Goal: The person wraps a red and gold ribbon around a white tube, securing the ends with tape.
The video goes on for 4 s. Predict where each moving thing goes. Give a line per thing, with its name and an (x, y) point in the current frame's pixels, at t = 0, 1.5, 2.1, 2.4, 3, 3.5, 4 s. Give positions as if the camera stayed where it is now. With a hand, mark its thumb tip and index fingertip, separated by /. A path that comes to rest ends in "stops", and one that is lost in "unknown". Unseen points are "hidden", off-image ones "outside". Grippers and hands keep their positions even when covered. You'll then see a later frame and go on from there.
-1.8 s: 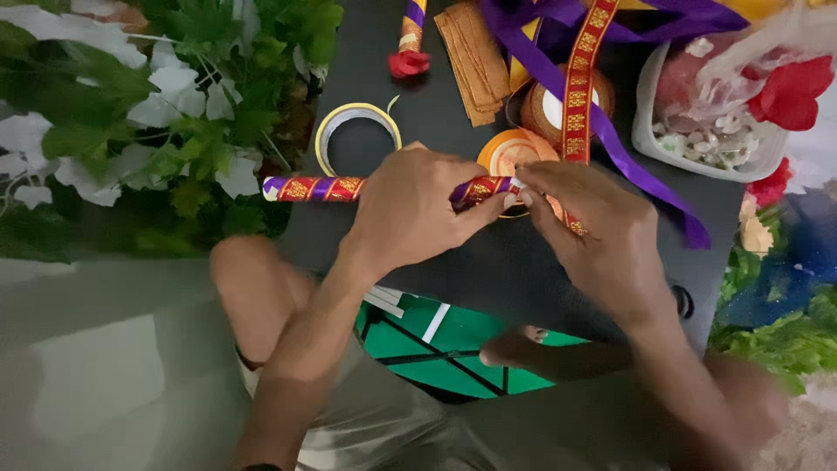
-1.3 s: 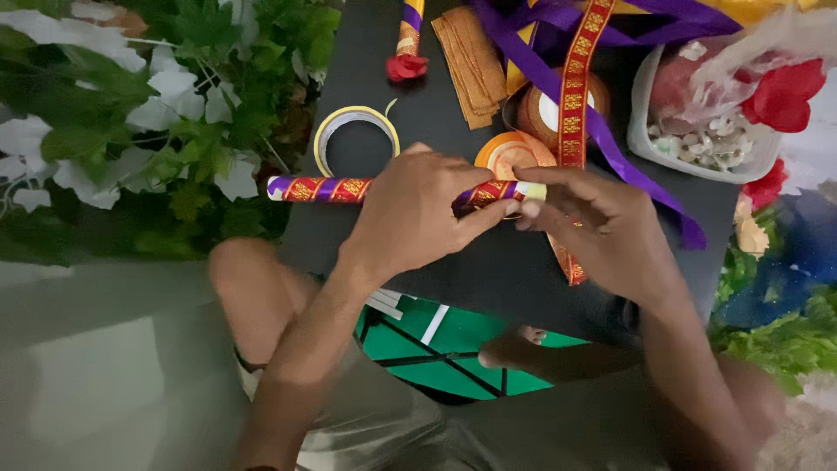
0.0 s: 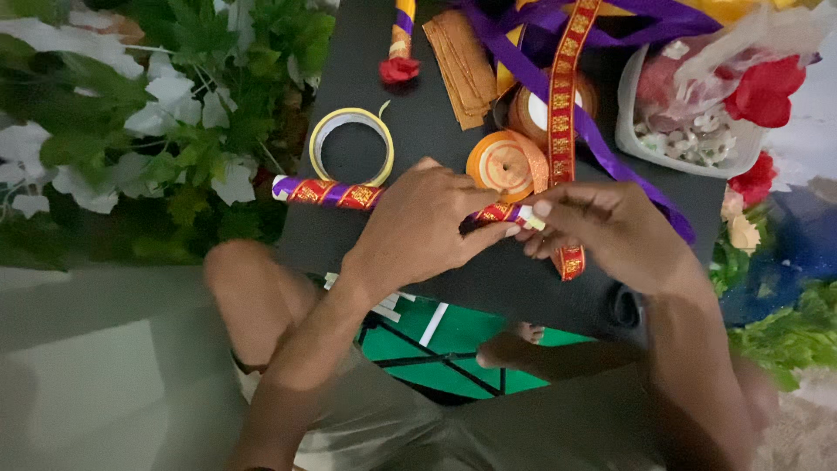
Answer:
tube wrapped in red, gold and purple ribbon: (409, 203) (555, 172) stops
roll of yellow tape: (351, 147) (356, 147) (352, 211) (355, 321) (365, 338) stops
left hand: (515, 229)/(494, 217) (389, 184)/(341, 102) (379, 265)/(331, 162) (346, 375)/(356, 275) (373, 361)/(376, 295) stops
right hand: (536, 216)/(522, 213) (562, 280)/(576, 280) (548, 274)/(596, 243) (546, 288)/(595, 258) (383, 288)/(379, 271) (366, 278)/(374, 273) (368, 274)/(378, 271)

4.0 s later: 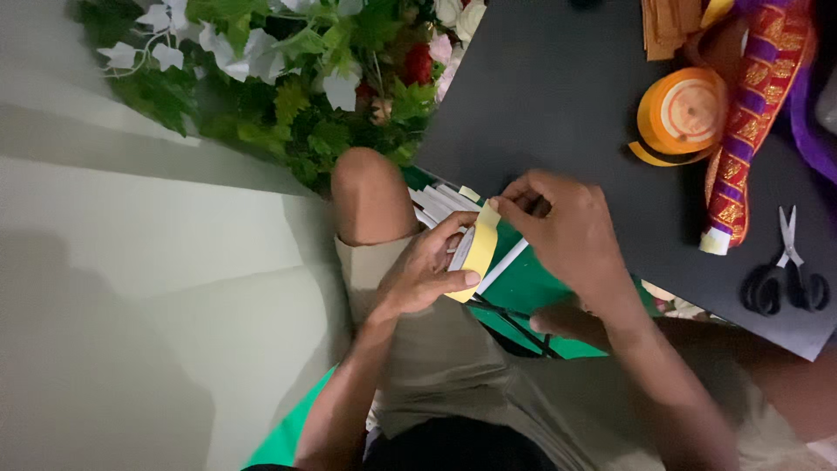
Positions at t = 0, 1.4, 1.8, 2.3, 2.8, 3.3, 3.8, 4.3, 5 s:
roll of yellow tape: (472, 258) (455, 281) (457, 287) (442, 318) (441, 301) (458, 280) (462, 273) stops
black-handled scissors: (789, 262) (789, 262) (789, 262) (789, 262) (789, 262) (789, 262) (780, 281) (598, 306) (559, 251)
left hand: (482, 283)/(487, 224) (467, 272)/(469, 246) (473, 288)/(473, 252) (462, 301)/(457, 284) (457, 295)/(471, 236) (480, 219)/(484, 229) (486, 216)/(489, 217) (486, 219)/(496, 229) (488, 218)/(493, 234)
right hand: (498, 197)/(507, 196) (496, 196)/(529, 209) (487, 201)/(531, 206) (488, 196)/(527, 202) (498, 194)/(530, 203) (729, 267)/(774, 266) (765, 309)/(797, 294) (608, 318)/(606, 339) (519, 246)/(585, 278)

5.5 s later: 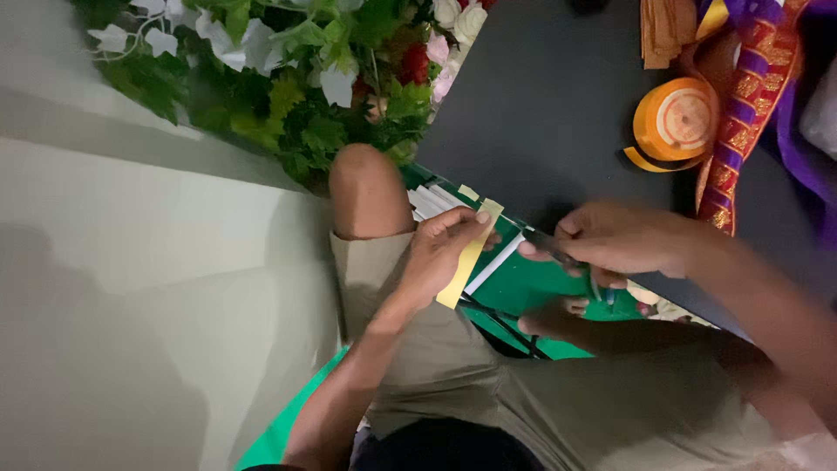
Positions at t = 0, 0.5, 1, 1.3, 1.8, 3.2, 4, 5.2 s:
roll of yellow tape: (459, 271) (459, 272) (478, 280) (479, 276) (483, 275) (478, 281) (478, 281) (485, 294)
black-handled scissors: (549, 246) (556, 252) (564, 196) (534, 191) (526, 187) (574, 264) (563, 259) (580, 219)
left hand: (487, 217)/(490, 234) (486, 220)/(491, 241) (510, 236)/(506, 255) (518, 228)/(517, 238) (519, 226)/(520, 234) (510, 230)/(512, 250) (511, 228)/(513, 248) (521, 249)/(521, 263)
right hand: (552, 253)/(581, 273) (523, 257)/(590, 266) (546, 229)/(577, 224) (532, 209)/(553, 193) (524, 204)/(548, 187) (548, 274)/(628, 296) (536, 269)/(616, 276) (565, 246)/(608, 260)

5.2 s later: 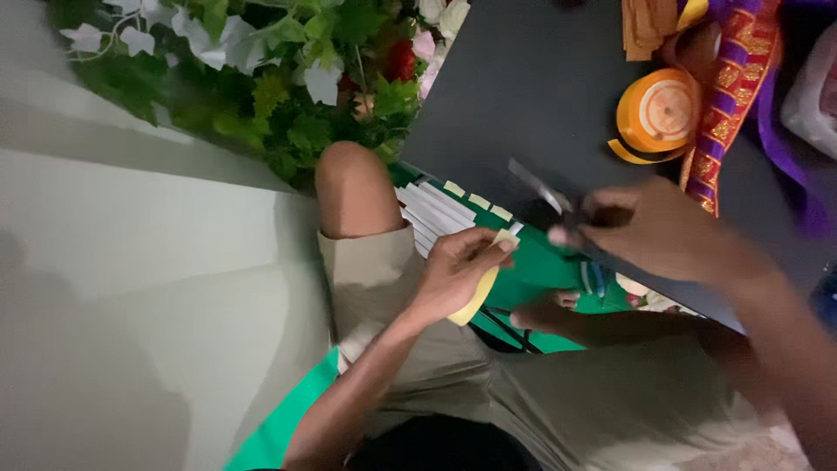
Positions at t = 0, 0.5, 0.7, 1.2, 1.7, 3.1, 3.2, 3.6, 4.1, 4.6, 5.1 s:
roll of yellow tape: (473, 290) (485, 280) (486, 281) (487, 282) (484, 284) (484, 285) (484, 285) (485, 285) (483, 283) (483, 302) (509, 292)
black-handled scissors: (565, 212) (541, 196) (536, 196) (540, 195) (564, 211) (565, 262) (566, 262) (566, 262) (570, 264) (580, 267) (582, 217)
left hand: (508, 244)/(509, 258) (522, 229)/(522, 242) (521, 229)/(525, 238) (522, 232)/(527, 240) (519, 231)/(519, 242) (516, 234)/(521, 245) (517, 234)/(522, 246) (517, 233)/(521, 246) (517, 234)/(524, 246) (518, 257)/(524, 263) (543, 243)/(550, 260)
right hand: (551, 239)/(594, 253) (542, 214)/(566, 213) (534, 208)/(560, 215) (539, 206)/(567, 191) (554, 237)/(597, 237) (545, 276)/(611, 298) (544, 274)/(599, 304) (547, 276)/(588, 308) (552, 277)/(596, 302) (567, 286)/(628, 292) (565, 241)/(628, 251)

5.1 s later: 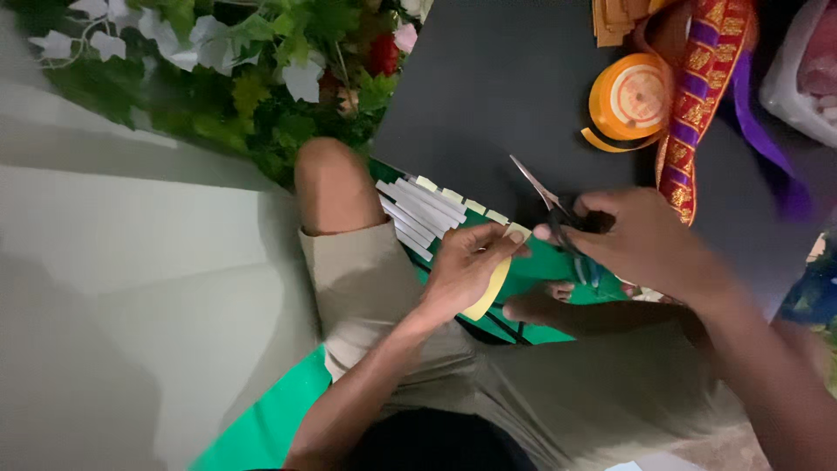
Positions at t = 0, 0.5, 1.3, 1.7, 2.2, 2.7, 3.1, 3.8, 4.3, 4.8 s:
roll of yellow tape: (485, 285) (488, 285) (483, 290) (484, 291) (487, 292) (486, 290) (486, 290) (486, 290) (484, 289) (474, 300)
black-handled scissors: (556, 208) (539, 203) (549, 205) (581, 261) (573, 272) (565, 266) (565, 266) (565, 265) (563, 265) (563, 272)
left hand: (518, 236)/(526, 252) (524, 232)/(526, 241) (519, 236)/(521, 238) (515, 241)/(520, 249) (519, 239)/(523, 254) (518, 239)/(517, 259) (517, 238)/(521, 255) (517, 238)/(522, 254) (517, 237)/(522, 256) (505, 251)/(513, 262)
right hand: (540, 232)/(602, 241) (533, 219)/(561, 204) (546, 228)/(571, 202) (558, 286)/(618, 296) (552, 283)/(616, 307) (539, 276)/(601, 305) (542, 276)/(602, 307) (540, 278)/(593, 309) (541, 275)/(595, 306) (549, 295)/(621, 284)

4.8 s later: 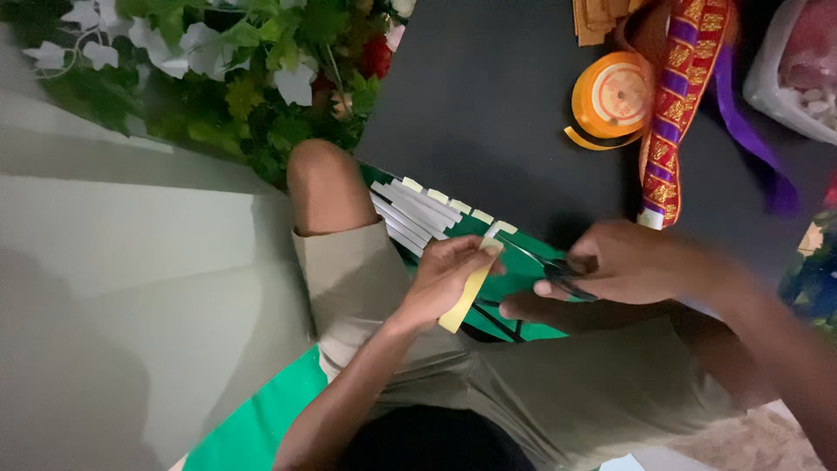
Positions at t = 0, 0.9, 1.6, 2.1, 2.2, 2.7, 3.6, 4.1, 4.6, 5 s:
roll of yellow tape: (464, 298) (497, 305) stops
black-handled scissors: (552, 270) (546, 228) (538, 231) (538, 219) (535, 219) (539, 212) (582, 268) (587, 288) (575, 275) (570, 272)
left hand: (494, 249)/(503, 260) (534, 256)/(540, 256) (531, 253)/(538, 255) (526, 244)/(533, 253) (529, 244)/(534, 253) (528, 240)/(536, 248) (524, 246)/(533, 265) stops
right hand: (538, 292)/(609, 280) (545, 252)/(548, 224) (544, 250)/(547, 236) (538, 235)/(551, 227) (539, 233)/(553, 218) (540, 224)/(555, 204) (563, 288)/(624, 302) (562, 303)/(653, 320) (549, 296)/(635, 303) (545, 291)/(629, 295)

